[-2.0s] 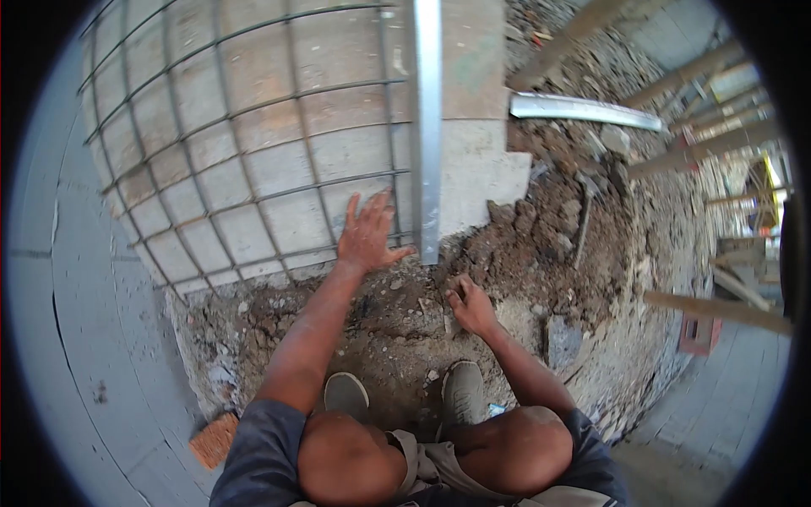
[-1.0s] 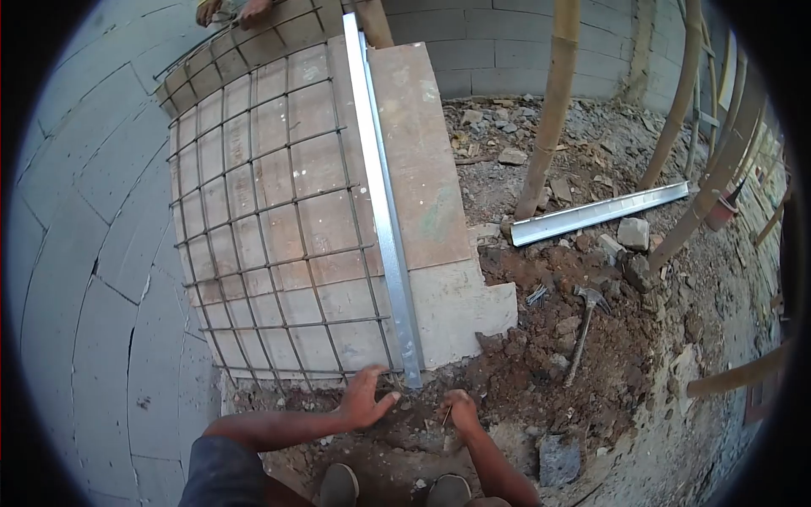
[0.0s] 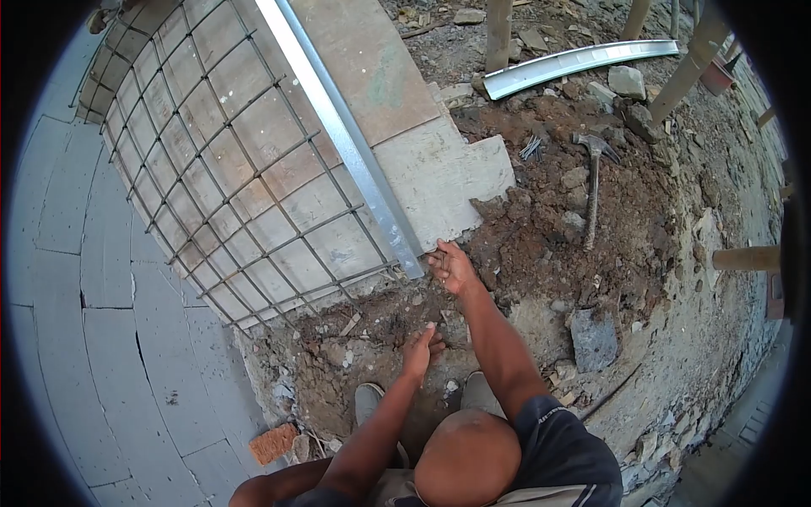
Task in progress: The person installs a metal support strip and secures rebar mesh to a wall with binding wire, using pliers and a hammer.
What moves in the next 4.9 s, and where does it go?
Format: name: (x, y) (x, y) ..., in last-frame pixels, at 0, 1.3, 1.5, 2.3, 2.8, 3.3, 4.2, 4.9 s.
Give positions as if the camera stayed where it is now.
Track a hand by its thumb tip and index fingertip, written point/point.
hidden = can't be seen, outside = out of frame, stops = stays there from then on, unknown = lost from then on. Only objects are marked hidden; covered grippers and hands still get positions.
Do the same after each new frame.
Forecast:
long silver metal support strip: (327, 108) (326, 91) (326, 93) (317, 88) (318, 104) (318, 104) (314, 107) (310, 106)
left hand: (429, 324)/(435, 331) (415, 269)/(422, 268) (409, 265)/(417, 267) (402, 266)/(419, 262) (399, 264)/(417, 260) (393, 265)/(415, 258) (392, 263)/(423, 258) (397, 267)/(431, 267)
right hand: (438, 240)/(437, 242) (433, 239)/(438, 242) (440, 237)/(443, 242) (439, 234)/(440, 244) (437, 238)/(439, 247) (444, 253)/(444, 247) (457, 232)/(461, 251) (452, 228)/(454, 250)

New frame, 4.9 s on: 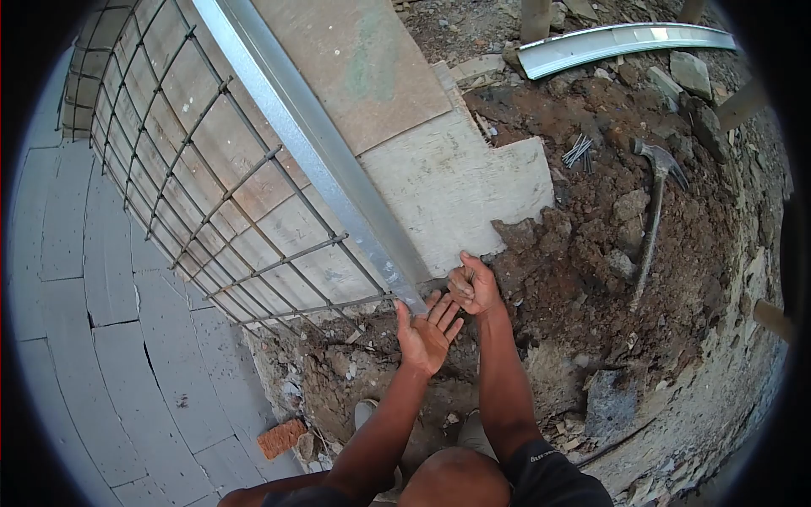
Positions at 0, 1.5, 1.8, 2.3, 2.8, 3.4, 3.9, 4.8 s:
long silver metal support strip: (281, 101) (284, 60) (284, 56) (280, 40) (295, 28) (294, 39) (301, 41) (304, 65)
left hand: (395, 303)/(439, 294) (413, 272)/(384, 268) (407, 262)/(383, 263) (422, 256)/(396, 257) (437, 254)/(411, 256) (429, 253)/(401, 260) (428, 249)/(398, 252) (431, 248)/(388, 245)

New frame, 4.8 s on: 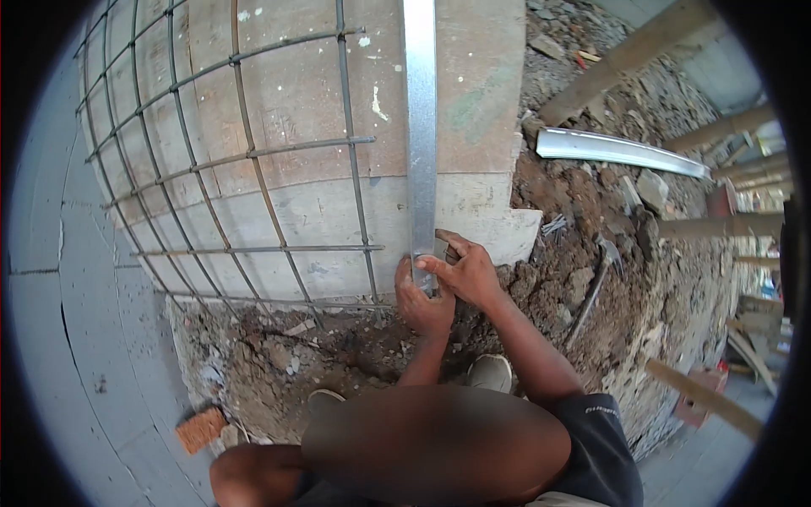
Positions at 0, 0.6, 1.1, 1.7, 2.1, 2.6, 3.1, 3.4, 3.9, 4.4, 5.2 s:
claw hammer: (597, 284) (597, 284) (597, 284) (597, 284) (597, 284) (597, 284) (601, 280) (611, 279) (489, 309) (494, 297) (462, 304)
small steel nail: hidden hidden (445, 257) (465, 286) (477, 258) hidden hidden hidden hidden (438, 232) (439, 242)
left hand: (443, 274)/(409, 263) (393, 350)/(404, 313) (356, 316)/(360, 285) (431, 317)/(449, 289) (465, 259)/(464, 244) (451, 217)/(466, 213) (446, 200)/(451, 199) (438, 207)/(443, 211) (434, 223)/(435, 227) (432, 221)/(434, 230) (435, 228)/(435, 238)
right hand: (424, 262)/(438, 246) (418, 264)/(440, 244) (419, 259)/(433, 242) (469, 287)/(461, 276) (476, 267)/(474, 245) (571, 279)/(573, 270) (590, 296)/(601, 299) (600, 295)/(606, 297) (481, 330)/(480, 325) (476, 315)/(495, 302) (459, 324)/(475, 313)

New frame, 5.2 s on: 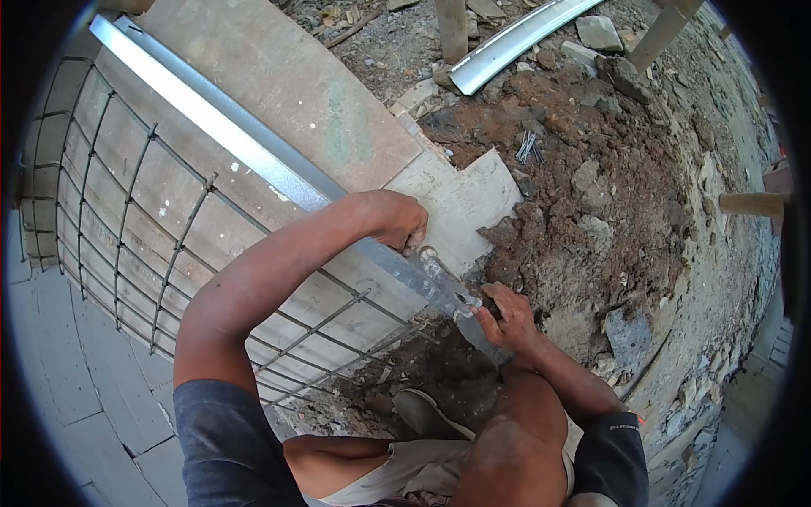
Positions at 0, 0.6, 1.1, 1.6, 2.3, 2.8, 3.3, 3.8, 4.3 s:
claw hammer: (464, 292) (460, 294) (456, 288) (476, 303) (491, 278) (500, 275) (589, 265) (601, 278) (572, 255)
small steel nail: (411, 252) hidden hidden hidden (409, 252) (435, 242) (473, 229) (456, 353) hidden
left hand: (397, 245)/(406, 251) (393, 250)/(402, 258) (393, 252)/(402, 257) (395, 251)/(401, 254) (397, 252)/(403, 251) (395, 245)/(401, 246) (459, 220)/(455, 215) (448, 359)/(451, 351) (430, 275)/(428, 258)
right hand: (475, 309)/(484, 291) (475, 312)/(481, 294) (476, 309)/(472, 284) (482, 315)/(483, 287) (488, 302)/(489, 287) (494, 303)/(491, 292) (581, 291)/(588, 280) (596, 296)/(593, 305) (572, 279)/(571, 280)

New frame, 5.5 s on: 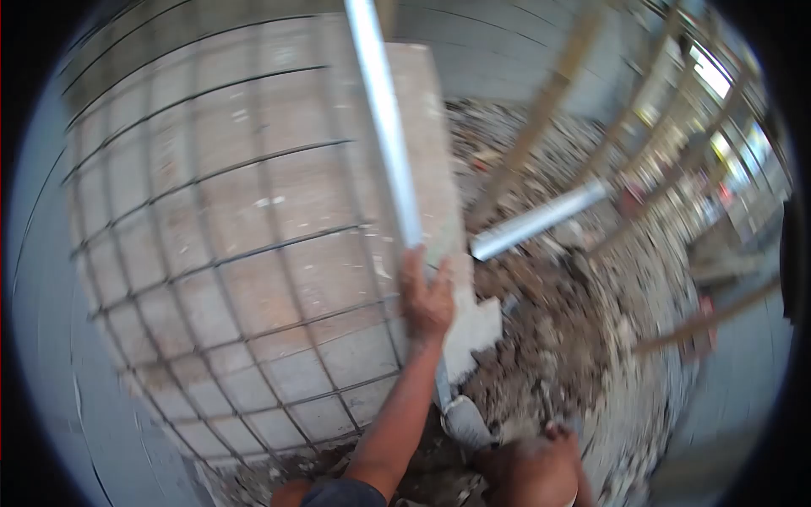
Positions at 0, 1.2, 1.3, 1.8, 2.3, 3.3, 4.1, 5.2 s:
long silver metal support strip: (393, 158) (399, 184) (401, 186) (398, 182) (404, 208) (413, 234) stops
claw hammer: hidden (566, 435) (568, 431) (576, 387) stops
left hand: (444, 278)/(444, 258) (438, 275)/(440, 260) (439, 273)/(441, 258) (438, 274)/(437, 259) (439, 273)/(436, 261) (612, 350)/(607, 324) (567, 490)/(587, 480) (378, 446)/(400, 435)
right hand: (547, 428)/(546, 437) (566, 436)/(574, 443) (568, 433)/(577, 438) (589, 389)/(596, 388) (440, 274)/(433, 267) (539, 447)/(564, 432) (619, 468)/(597, 467) (427, 453)/(404, 434)

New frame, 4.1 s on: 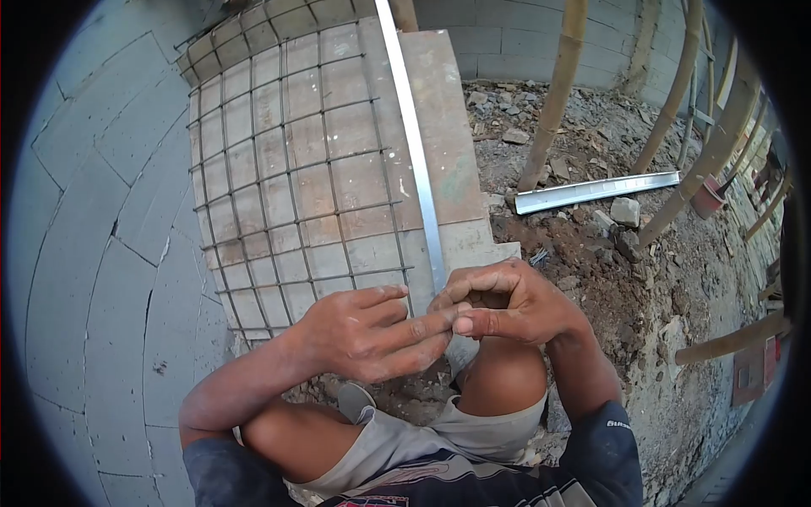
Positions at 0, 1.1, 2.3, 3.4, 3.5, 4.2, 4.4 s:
left hand: (415, 339)/(436, 335) (322, 260)/(333, 252) (311, 274)/(318, 269) outside outside unknown
right hand: (460, 325)/(442, 314) (326, 243)/(325, 234) (526, 320)/(536, 314) unknown

